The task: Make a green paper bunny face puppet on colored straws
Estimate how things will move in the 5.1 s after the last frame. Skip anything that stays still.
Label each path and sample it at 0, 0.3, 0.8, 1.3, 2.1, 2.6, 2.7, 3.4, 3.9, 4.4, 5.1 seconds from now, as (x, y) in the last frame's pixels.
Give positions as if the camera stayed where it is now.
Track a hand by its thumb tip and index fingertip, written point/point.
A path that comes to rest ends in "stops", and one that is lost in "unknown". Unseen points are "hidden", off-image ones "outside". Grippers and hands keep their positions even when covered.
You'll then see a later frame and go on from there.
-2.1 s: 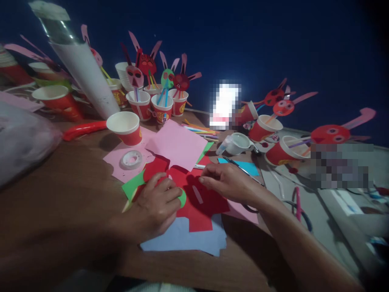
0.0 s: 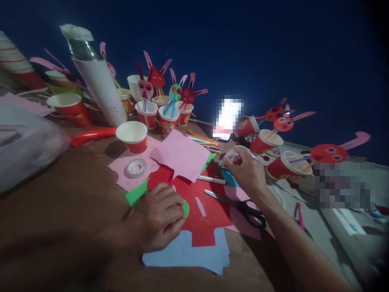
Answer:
white glue stick: (229, 157) (223, 160) (185, 205) (200, 195) (188, 191) (180, 189) (181, 190) (180, 191) (182, 190) (180, 191) (188, 189)
left hand: (181, 215)/(181, 222) (178, 205)/(179, 214) (186, 207)/(187, 195) (175, 185)/(173, 185) (187, 199)/(183, 199) (179, 186)/(180, 186) (179, 188)/(182, 187) (178, 190)/(184, 187) (179, 191)/(183, 189) (179, 190)/(183, 188) (184, 197)/(185, 199)
right hand: (227, 159)/(230, 151) (225, 163)/(224, 158) (183, 213)/(182, 198) (197, 201)/(196, 199) (190, 201)/(187, 180) (192, 200)/(195, 204) (193, 198)/(196, 212) (193, 198)/(193, 218) (190, 201)/(193, 210) (195, 196)/(194, 214) (193, 200)/(194, 184)

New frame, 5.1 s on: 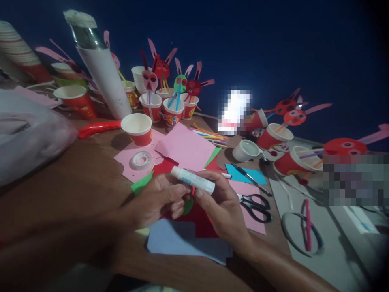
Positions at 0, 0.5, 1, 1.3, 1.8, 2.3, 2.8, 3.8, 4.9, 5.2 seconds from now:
white glue stick: (193, 180) (224, 170) (218, 175) (207, 186) (199, 193) (198, 193) (198, 195) (194, 207) (196, 199) (195, 195)
left hand: (189, 187)/(189, 190) (175, 198)/(189, 201) (177, 204)/(185, 205) (178, 209)/(179, 213) (177, 213)/(174, 215) (178, 212)/(175, 215) (177, 213)/(176, 216) (180, 214)/(179, 215) (177, 214)/(175, 216) (177, 214)/(174, 217)
right hand: (198, 191)/(199, 176) (233, 165)/(229, 168) (222, 169)/(220, 173) (205, 186)/(207, 185) (197, 198)/(196, 192) (194, 197)/(195, 190) (194, 198)/(194, 192) (189, 211)/(189, 205) (191, 202)/(192, 194) (191, 198)/(192, 192)

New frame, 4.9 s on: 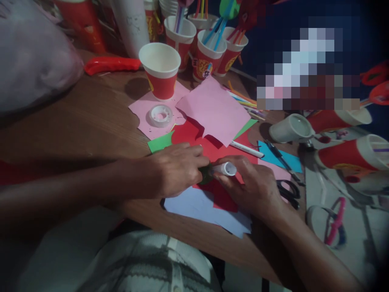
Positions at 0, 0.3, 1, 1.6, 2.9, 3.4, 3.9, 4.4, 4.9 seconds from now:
white glue stick: (223, 170) (223, 165) (223, 172) (231, 162) (231, 168) (248, 150) (242, 150) (236, 145) (237, 141)
left hand: (195, 180)/(192, 182) (195, 180)/(190, 183) (197, 180)/(194, 182) (196, 179)/(191, 182) (194, 180)/(189, 184) (192, 175)/(191, 180) (205, 155)/(212, 159) (209, 128)/(214, 120) (225, 149)/(225, 138)
right hand: (217, 172)/(218, 164) (218, 168)/(218, 161) (217, 177)/(218, 169) (229, 163)/(229, 160) (233, 160)/(230, 163) (256, 140)/(249, 147) (252, 143)/(247, 147) (249, 150)/(244, 145) (247, 151)/(243, 143)

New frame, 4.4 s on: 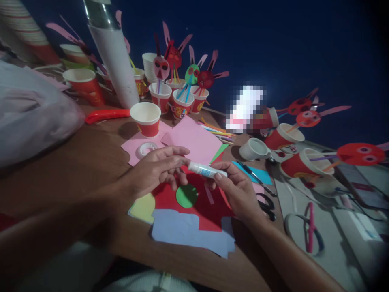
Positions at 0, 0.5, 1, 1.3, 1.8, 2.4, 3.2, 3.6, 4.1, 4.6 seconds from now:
white glue stick: (207, 170) (205, 168) (191, 173) (194, 174) (194, 175) (195, 175) (206, 168) (200, 177) (195, 182) (193, 184)
left hand: (183, 161)/(188, 154) (194, 176)/(195, 167) (192, 174)/(187, 176) (192, 174)/(187, 177) (193, 174)/(188, 177) (193, 174)/(189, 177) (185, 161)/(188, 168) (185, 162)/(191, 162) (189, 166)/(194, 166) (190, 168)/(195, 167)
right hand: (215, 174)/(213, 170) (211, 175)/(210, 169) (203, 182)/(197, 199) (197, 191)/(205, 191) (198, 187)/(205, 189) (196, 187)/(205, 187) (212, 177)/(208, 168) (210, 184)/(205, 174) (205, 190)/(200, 182) (198, 191)/(198, 187)

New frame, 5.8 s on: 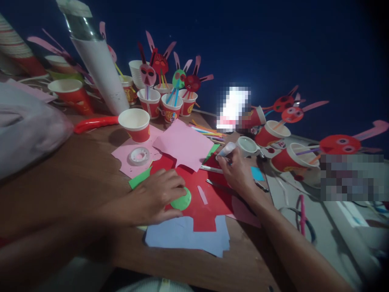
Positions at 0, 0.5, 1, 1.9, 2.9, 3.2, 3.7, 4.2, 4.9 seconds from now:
white glue stick: (226, 152) (225, 153) (205, 162) (201, 147) stops
green paper bunny face circle: (181, 198) (181, 198) (181, 197) (182, 193) (182, 178) (173, 164) (175, 169) (179, 186) (188, 199)
small pink paper ear strip: (203, 195) (203, 195) (203, 195) (203, 195) (203, 195) (203, 195) (203, 195) (199, 184) (196, 182)
left hand: (183, 213)/(185, 198) (182, 212)/(184, 198) (180, 207)/(183, 200) (180, 190)/(183, 196) (178, 170)/(175, 177) (170, 159)/(167, 164) (172, 162)/(172, 164) (180, 177)/(177, 181) (184, 193)/(181, 196)
right hand: (219, 157)/(223, 154) (218, 159)/(223, 156) (218, 164)/(217, 162) (206, 175)/(202, 177) (195, 179)/(200, 189) (208, 181)/(203, 185) (206, 185)/(200, 189) (209, 173)/(209, 176) (210, 173)/(204, 167)

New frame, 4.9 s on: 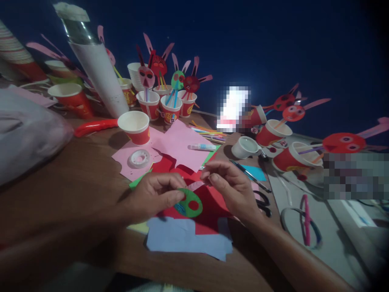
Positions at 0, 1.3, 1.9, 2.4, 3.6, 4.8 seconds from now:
green paper bunny face circle: (188, 203) (184, 187) (182, 178) (182, 183) (182, 182) (181, 193)
small pink paper ear strip: (196, 185) (199, 176) (200, 178) (186, 191) (186, 192) (195, 179)
left hand: (185, 196)/(182, 199) (181, 179)/(177, 184) (181, 175)/(177, 176) (180, 177)/(177, 178) (184, 178)/(182, 176) (185, 188)/(181, 191)
right hand: (211, 174)/(205, 169) (201, 171)/(200, 180) (203, 174)/(204, 178) (191, 190)/(190, 197) (190, 191)/(190, 197) (196, 177)/(201, 181)

